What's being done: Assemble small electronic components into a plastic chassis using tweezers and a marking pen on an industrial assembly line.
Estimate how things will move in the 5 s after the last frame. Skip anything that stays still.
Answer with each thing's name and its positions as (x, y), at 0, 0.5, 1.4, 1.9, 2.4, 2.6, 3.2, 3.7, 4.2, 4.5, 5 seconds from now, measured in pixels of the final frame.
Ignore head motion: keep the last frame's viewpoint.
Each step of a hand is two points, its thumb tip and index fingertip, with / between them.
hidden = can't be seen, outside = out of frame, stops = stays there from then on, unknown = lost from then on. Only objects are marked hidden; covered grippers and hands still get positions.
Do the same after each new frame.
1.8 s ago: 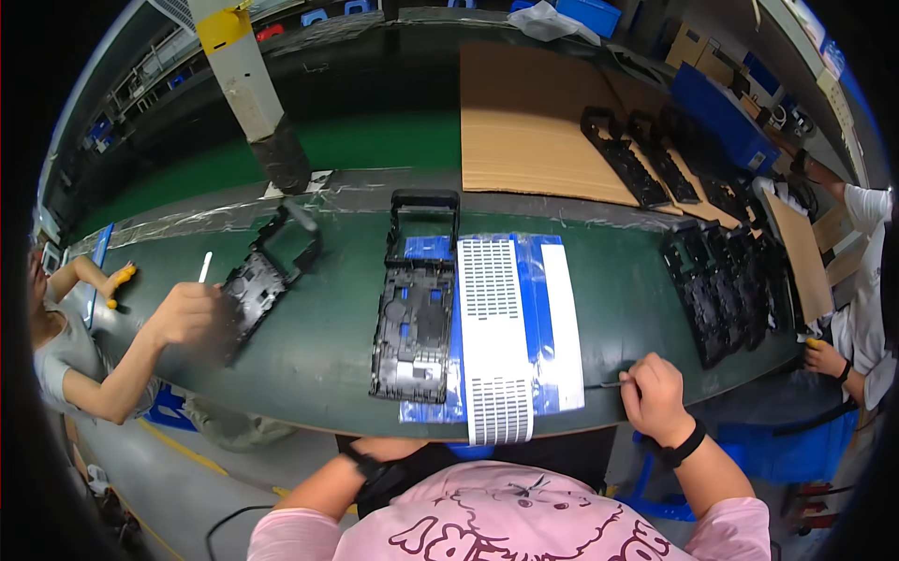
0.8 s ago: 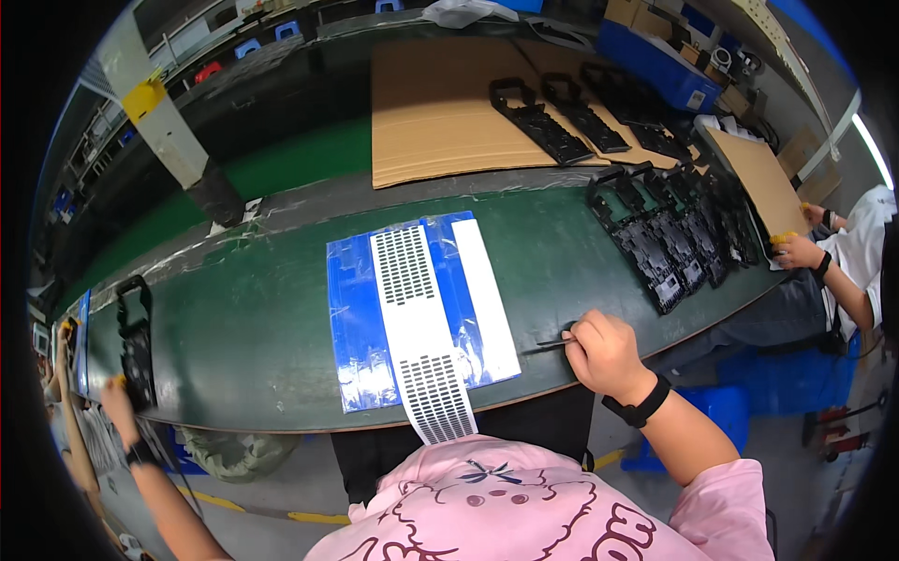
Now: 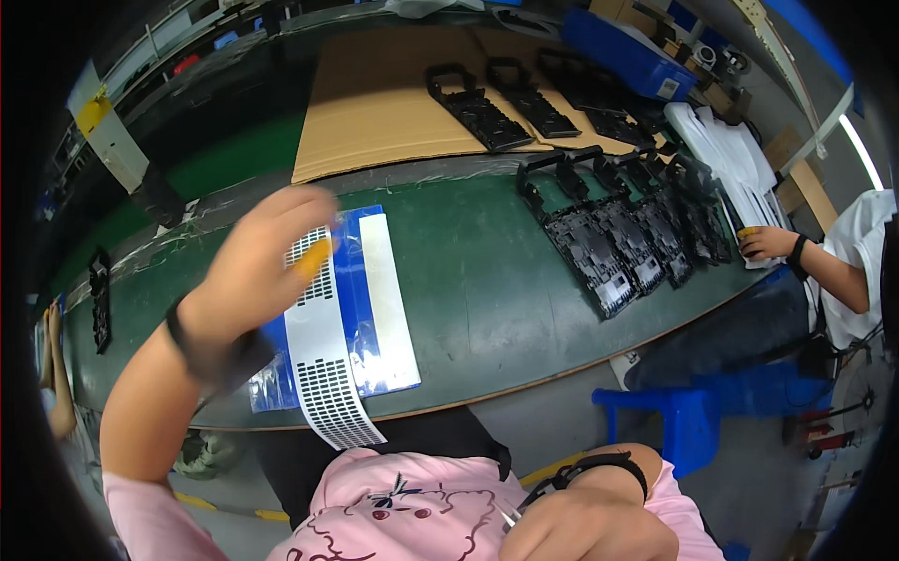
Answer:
black plastic chassis: (480, 111) (459, 117) (228, 226) (224, 215) (244, 233) (240, 234) (238, 234) (191, 212) (181, 224) (198, 227) (209, 234)
metal tweezers: (514, 516) (635, 359) (388, 268) (378, 269) (300, 265) (302, 268) (305, 269) (341, 269) (348, 277) (324, 260) (290, 259)
left hand: (318, 244)/(328, 225) (444, 106)/(427, 113) (194, 228)/(218, 216) (203, 230)/(222, 214) (228, 249)/(252, 230) (223, 245)/(255, 233) (238, 257)/(253, 232) (194, 244)/(190, 206) (171, 229)/(188, 211) (203, 234)/(220, 215) (214, 243)/(248, 232)
right hand: outside (699, 333)/(574, 385) (361, 278)/(360, 278) (355, 275)/(353, 271) (283, 281)/(284, 262) (290, 281)/(290, 262) (291, 283)/(290, 268) (326, 273)/(327, 263) (326, 285)/(325, 276) (312, 263)/(313, 252) (279, 269)/(278, 252)

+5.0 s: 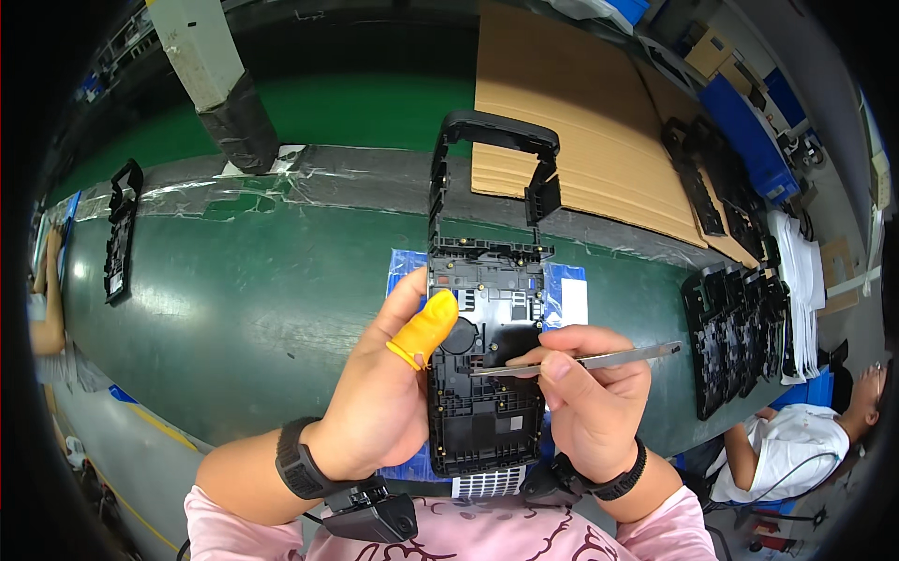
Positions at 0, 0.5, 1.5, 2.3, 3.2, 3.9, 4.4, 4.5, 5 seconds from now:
black plastic chassis: (486, 302) (495, 296) hidden hidden (349, 73) hidden hidden hidden hidden
black plastic chassis: (705, 342) (705, 342) (705, 342) (578, 180) (440, 242) (482, 286) (492, 278) (483, 269) (418, 253)
metal tweezers: (579, 362) (579, 360) (739, 432) (670, 417) (600, 357) (569, 383) (577, 379) (611, 359) (592, 351)
left hand: (440, 285)/(469, 264) (446, 292)/(471, 265) (549, 140)/(547, 109) (579, 205)/(557, 163) (417, 266)/(415, 221) (448, 301)/(462, 263) (476, 397)/(454, 249) (473, 388)/(454, 239) (365, 243)/(390, 213)
right hand: (553, 365)/(547, 335) (554, 363)/(546, 331) (745, 426)/(746, 408) (653, 417)/(640, 400) (576, 355)/(571, 341) (533, 391)/(533, 362) (539, 379)/(538, 353) (590, 357)/(587, 333) (566, 349)/(562, 333)

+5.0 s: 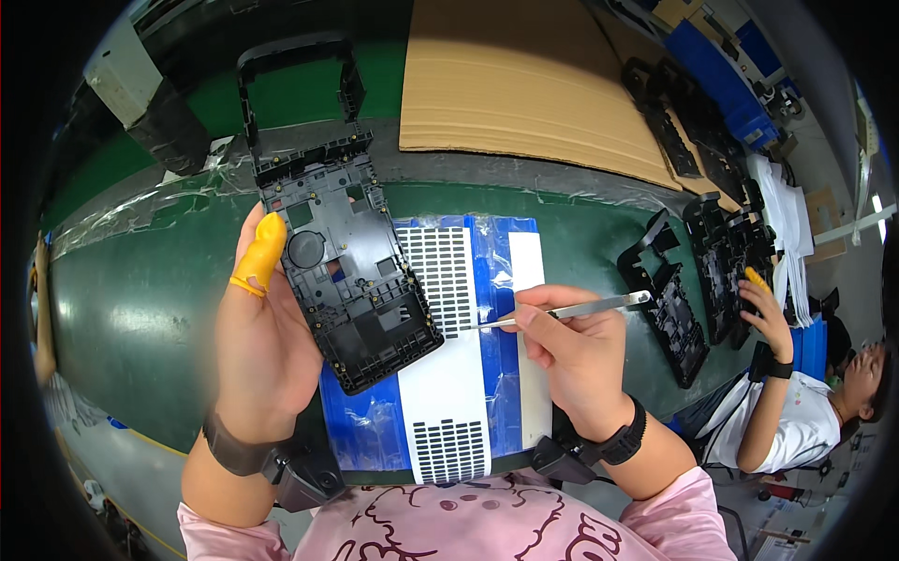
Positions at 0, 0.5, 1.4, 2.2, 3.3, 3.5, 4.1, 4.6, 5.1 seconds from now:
black plastic chassis: (334, 224) (407, 278) (396, 277) (390, 218) (261, 62) (261, 62) (261, 62) hidden hidden
black plastic chassis: (666, 302) (666, 302) (666, 302) (666, 302) (447, 227) (294, 225) (285, 225) (338, 273) (332, 268)
metal tweezers: (556, 313) (576, 344) (528, 339) (675, 334) (565, 326) (544, 324) (544, 328) (504, 376) (501, 365)
left hand: (270, 224)/(301, 187) (366, 281)/(386, 236) (356, 283)/(391, 244) (360, 221)/(367, 168) (378, 210)/(395, 166) (263, 232)/(294, 179) (292, 249)/(307, 194) (339, 297)/(362, 235) (336, 299)/(360, 235)
right hand: (525, 313)/(519, 295) (548, 344)/(543, 309) (490, 346)/(484, 315) (673, 324)/(670, 284) (580, 545)/(581, 533) (501, 328)/(500, 307) (517, 328)/(513, 306) (470, 379)/(465, 340) (470, 367)/(464, 327)

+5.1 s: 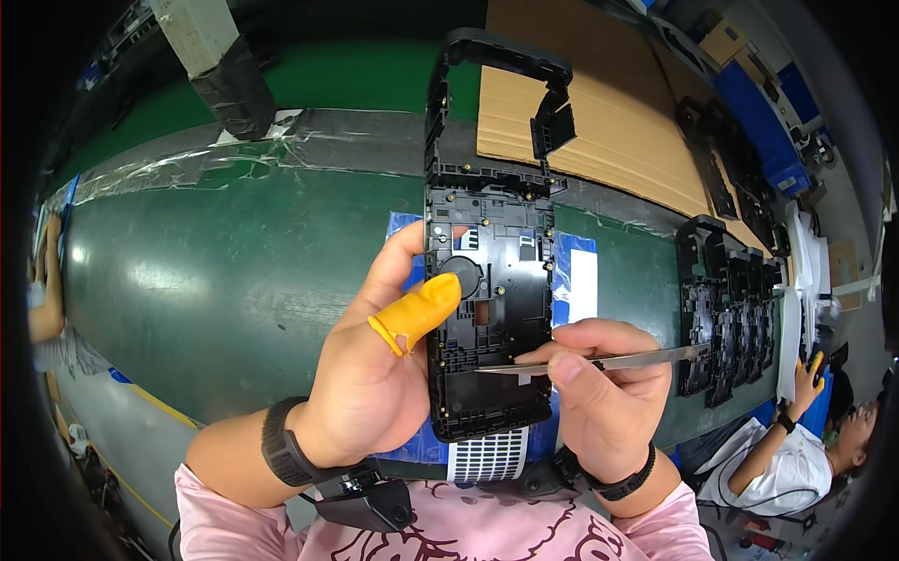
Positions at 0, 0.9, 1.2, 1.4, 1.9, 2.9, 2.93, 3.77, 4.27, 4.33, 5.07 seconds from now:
black plastic chassis: (490, 248) (482, 199) (449, 200) (446, 204) (518, 277) (539, 257) (538, 257) (540, 264) (391, 33) (322, 5) (322, 5)
metal tweezers: (591, 363) (618, 330) (602, 325) (600, 325) (605, 360) (618, 343) (618, 343) (621, 342) outside outside hidden
left hand: (446, 283)/(468, 226) (440, 283)/(402, 146) (357, 195)/(379, 150) (366, 191)/(393, 157) (446, 256)/(479, 234) (481, 275)/(500, 232) (482, 276)/(499, 231) (490, 293)/(500, 233) (330, 33)/(343, 19) (375, 17)/(380, 3) unknown
right hand: (562, 363)/(560, 326) (587, 324)/(583, 305) (570, 322)/(566, 303) (568, 322)/(564, 303) (578, 364)/(574, 328) (596, 345)/(589, 309) (596, 345)/(589, 310) (614, 341)/(602, 302) outside unknown

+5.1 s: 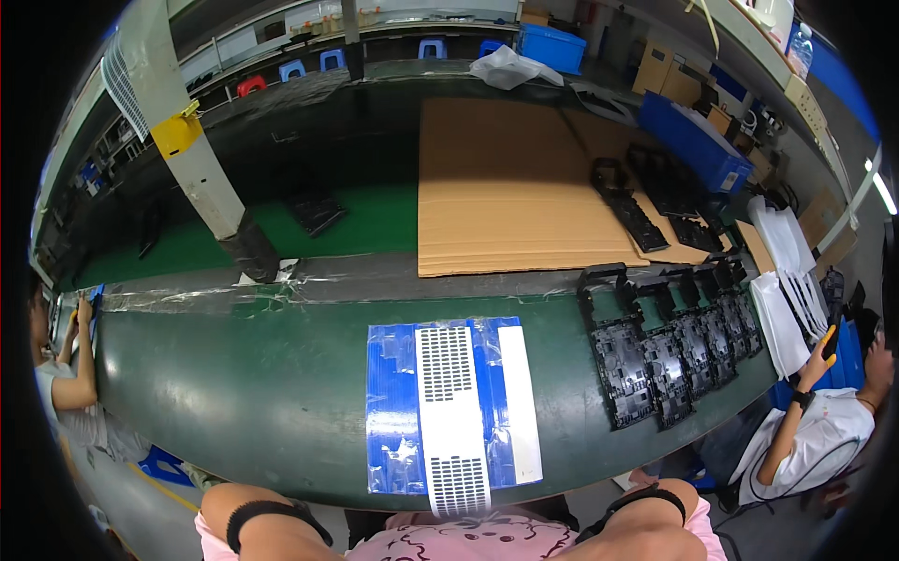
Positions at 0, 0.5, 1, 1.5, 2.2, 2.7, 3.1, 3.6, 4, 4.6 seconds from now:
black plastic chassis: (618, 348) (618, 348) (618, 348) (608, 345) (356, 344) (377, 356) (377, 322) (390, 330) (414, 351) (408, 348)
metal tweezers: (653, 500) (737, 487) (784, 510) (711, 455) (537, 397) (540, 370) (520, 376) (533, 376) (483, 399) (478, 400)

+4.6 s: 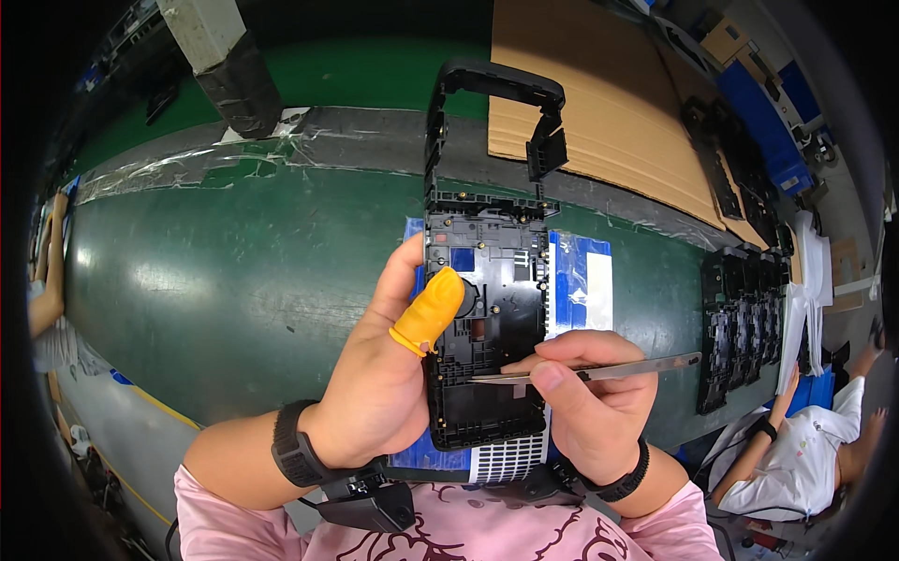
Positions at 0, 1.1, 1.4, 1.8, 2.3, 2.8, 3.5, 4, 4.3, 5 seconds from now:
black plastic chassis: (487, 266) (465, 228) (467, 229) (468, 231) (466, 231) (433, 226) (438, 228) (522, 290) hidden hidden
metal tweezers: (587, 372) (665, 311) (664, 315) (663, 314) (662, 312) (627, 315) (634, 319) (608, 359) stops
left hand: (443, 269)/(467, 236) (454, 317)/(428, 187) (445, 308)/(435, 196) (445, 310)/(438, 196) (444, 289)/(439, 195) (406, 238)/(409, 190) (384, 219)/(413, 195) (478, 301)/(491, 256) unknown
right hand: (539, 377)/(544, 346) (653, 298)/(646, 285) (654, 301)/(645, 288) (651, 300)/(644, 288) (650, 300)/(643, 287) (588, 311)/(589, 293) (596, 313)/(597, 296) (574, 367)/(575, 331) (571, 370)/(572, 337) (568, 365)/(566, 333)

